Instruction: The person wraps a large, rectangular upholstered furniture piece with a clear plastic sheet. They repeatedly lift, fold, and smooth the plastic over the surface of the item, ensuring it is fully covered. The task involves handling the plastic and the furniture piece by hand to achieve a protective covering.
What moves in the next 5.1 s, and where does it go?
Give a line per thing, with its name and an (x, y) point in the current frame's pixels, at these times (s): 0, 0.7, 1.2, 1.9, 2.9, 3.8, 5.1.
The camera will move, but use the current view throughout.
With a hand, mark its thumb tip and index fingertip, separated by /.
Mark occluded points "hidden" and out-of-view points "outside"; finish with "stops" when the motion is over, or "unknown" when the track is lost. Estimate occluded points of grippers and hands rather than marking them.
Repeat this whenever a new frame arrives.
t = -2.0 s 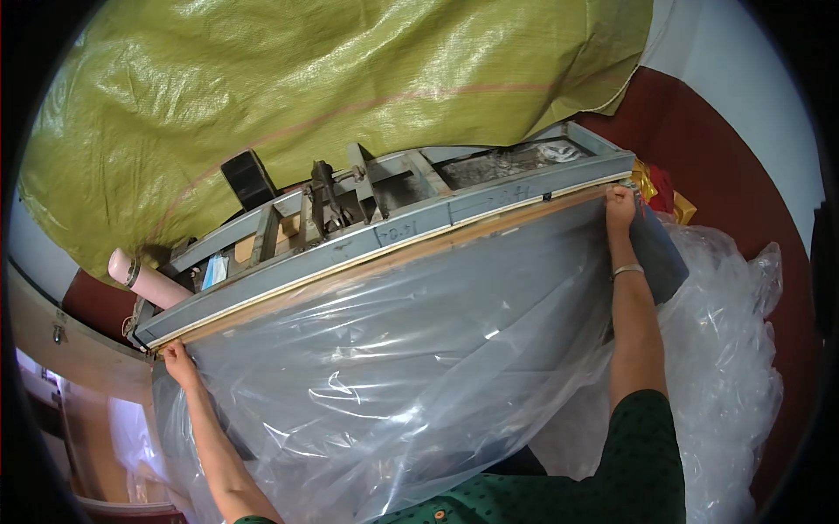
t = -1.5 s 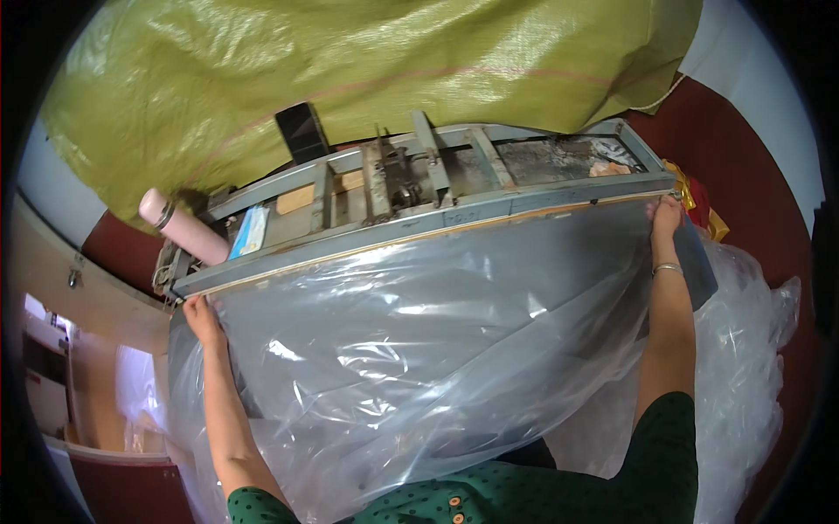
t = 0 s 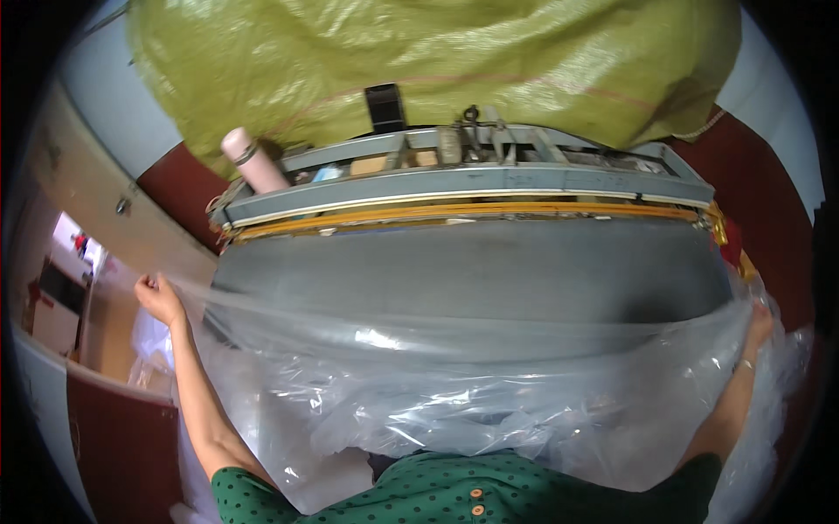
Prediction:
clear plastic sheet: (452, 386) (565, 358) (560, 379) (476, 378) (470, 357) (491, 311) (443, 344)
left hand: (173, 273)/(165, 269) (379, 238)/(378, 236) (656, 328)/(654, 326) (248, 310)/(254, 304) (309, 260)/(304, 258) (254, 230)/(255, 239) (330, 320)/(323, 312)
right hand: (765, 306)/(768, 307) (729, 292)/(729, 295) (727, 289)/(726, 292) (730, 285)/(732, 290) (751, 294)/(752, 294) (697, 219)/(700, 223) (537, 257)/(543, 256)

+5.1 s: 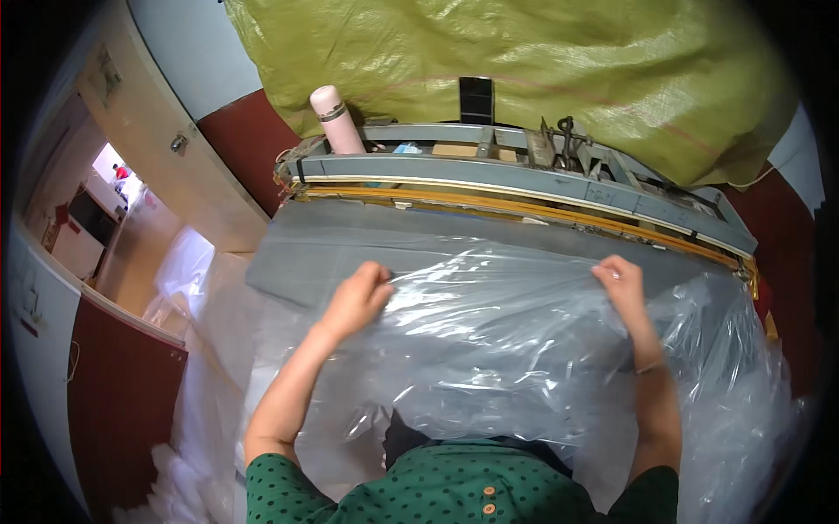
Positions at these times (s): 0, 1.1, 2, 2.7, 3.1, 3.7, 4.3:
clear plastic sheet: (498, 334) (524, 359) (514, 345) (518, 341) (515, 341) (519, 347) (539, 327)
left hand: (392, 290)/(386, 280) (381, 325)/(375, 283) (352, 280)/(368, 255) (355, 233)/(349, 235) (372, 260)/(371, 249) (359, 240)/(355, 235) (327, 204)/(330, 210)
right hand: (597, 270)/(601, 271) (732, 317)/(733, 324) (733, 317)/(734, 326) (733, 318)/(735, 328) (732, 319)/(733, 328) (764, 337)/(762, 333) (728, 274)/(726, 278)

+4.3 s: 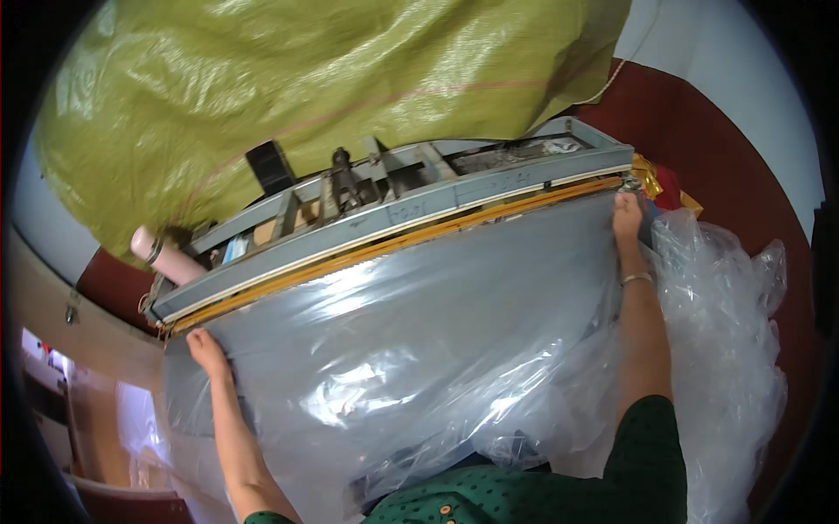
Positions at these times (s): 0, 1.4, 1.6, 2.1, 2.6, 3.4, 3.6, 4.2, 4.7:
clear plastic sheet: (426, 360) (447, 390) (449, 392) (408, 442) (392, 437) (425, 395) (467, 386) (544, 381) (486, 403)
left hand: (200, 327)/(205, 331) (317, 326)/(321, 335) (345, 327)/(347, 334) (334, 362)/(323, 362) (332, 351)/(312, 336) (223, 366)/(206, 352) (223, 324)/(221, 319) (629, 314)/(625, 306) (378, 511)/(371, 503)
right hand: (619, 192)/(619, 197) (711, 333)/(717, 332) (717, 320)/(725, 313) (357, 353)/(349, 338) (340, 326)/(339, 334) (681, 221)/(678, 215) (659, 226)/(660, 218) (660, 218)/(657, 226) (658, 215)/(655, 221)

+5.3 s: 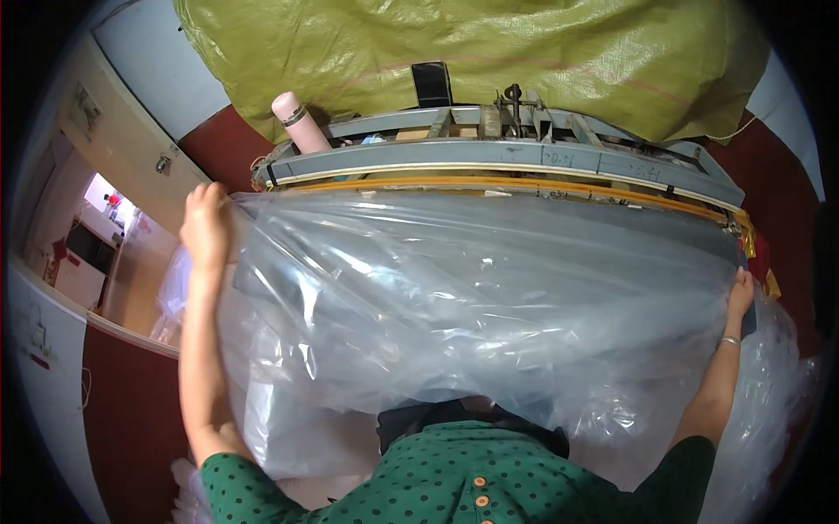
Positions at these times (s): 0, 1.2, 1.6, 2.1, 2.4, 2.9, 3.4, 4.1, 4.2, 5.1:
clear plastic sheet: (472, 308) (529, 320) (528, 297) (530, 285) (534, 292) (458, 306) (472, 319) (484, 309) (487, 306) (520, 341)
left hand: (232, 205)/(229, 200) (385, 206)/(383, 207) (336, 198)/(338, 203) (334, 189)/(332, 194) (338, 190)/(334, 191) (291, 239)/(288, 235) (317, 334)/(317, 324) (307, 249)/(298, 232) (335, 237)/(331, 227) (434, 275)/(427, 231)
right hand: (743, 269)/(742, 273) (778, 290)/(774, 287) (720, 227)/(719, 232) (721, 224)/(723, 228) (726, 230)/(731, 230) (523, 210)/(529, 210) (684, 291)/(690, 299) (685, 297)/(689, 305) (687, 298)/(691, 306) (713, 365)/(716, 372)

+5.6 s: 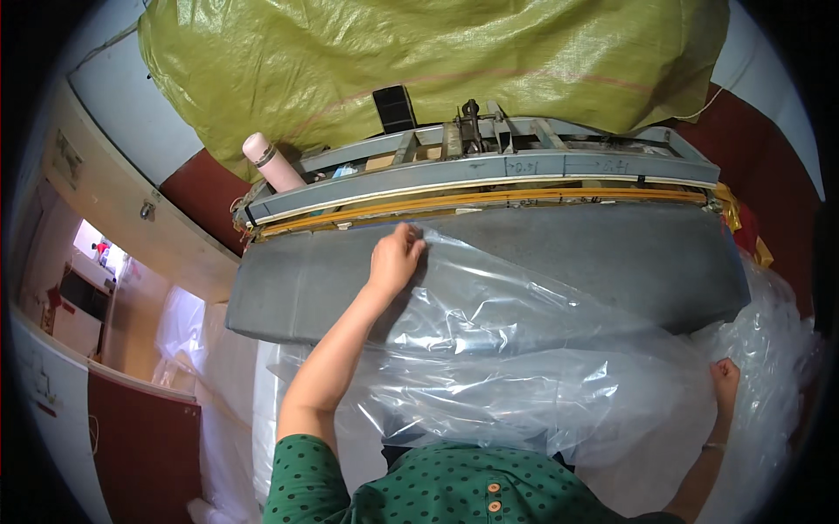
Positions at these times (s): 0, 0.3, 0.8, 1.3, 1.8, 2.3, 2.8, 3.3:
clear plastic sheet: (518, 354) (522, 351) (494, 299) (486, 293) (481, 307) (496, 359) (410, 397) (396, 364)
left hand: (424, 248)/(417, 238) (416, 228)/(409, 224) (316, 221)/(317, 227) (309, 225)/(308, 228) (323, 273)/(320, 271) (438, 296)/(438, 291) (454, 336)/(448, 311) (217, 329)/(214, 327)
right hand: (715, 366)/(718, 372) (731, 346)/(732, 353) (668, 203)/(667, 208) (663, 198)/(667, 202) (668, 222)/(669, 227) (667, 359)/(671, 358) (455, 271)/(449, 267) (706, 209)/(704, 213)

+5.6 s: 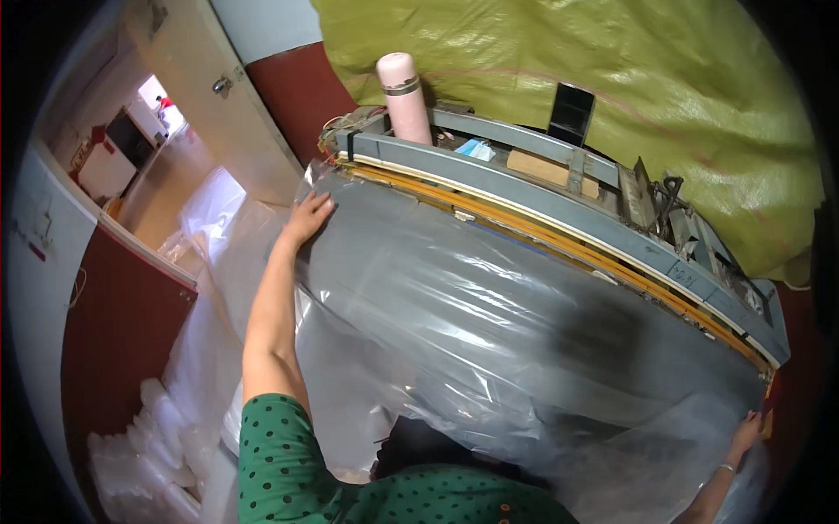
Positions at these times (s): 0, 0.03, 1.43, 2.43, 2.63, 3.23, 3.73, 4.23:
clear plastic sheet: (485, 341) (479, 342) (413, 434) stops
clear plastic sheet: (334, 393) (334, 393) (277, 404) (294, 391) (278, 391) (342, 388) (113, 280) (395, 346)
left hand: (325, 203)/(318, 191) (316, 201)/(313, 191) (249, 403)/(248, 401) (197, 418)/(199, 419) (178, 424)/(177, 424) (264, 406)/(256, 386) unknown
right hand: (749, 408)/(751, 414) (752, 403)/(754, 408) (342, 362)/(341, 340) (371, 293)/(392, 313) (312, 333)/(310, 295) (254, 492)/(270, 490) unknown

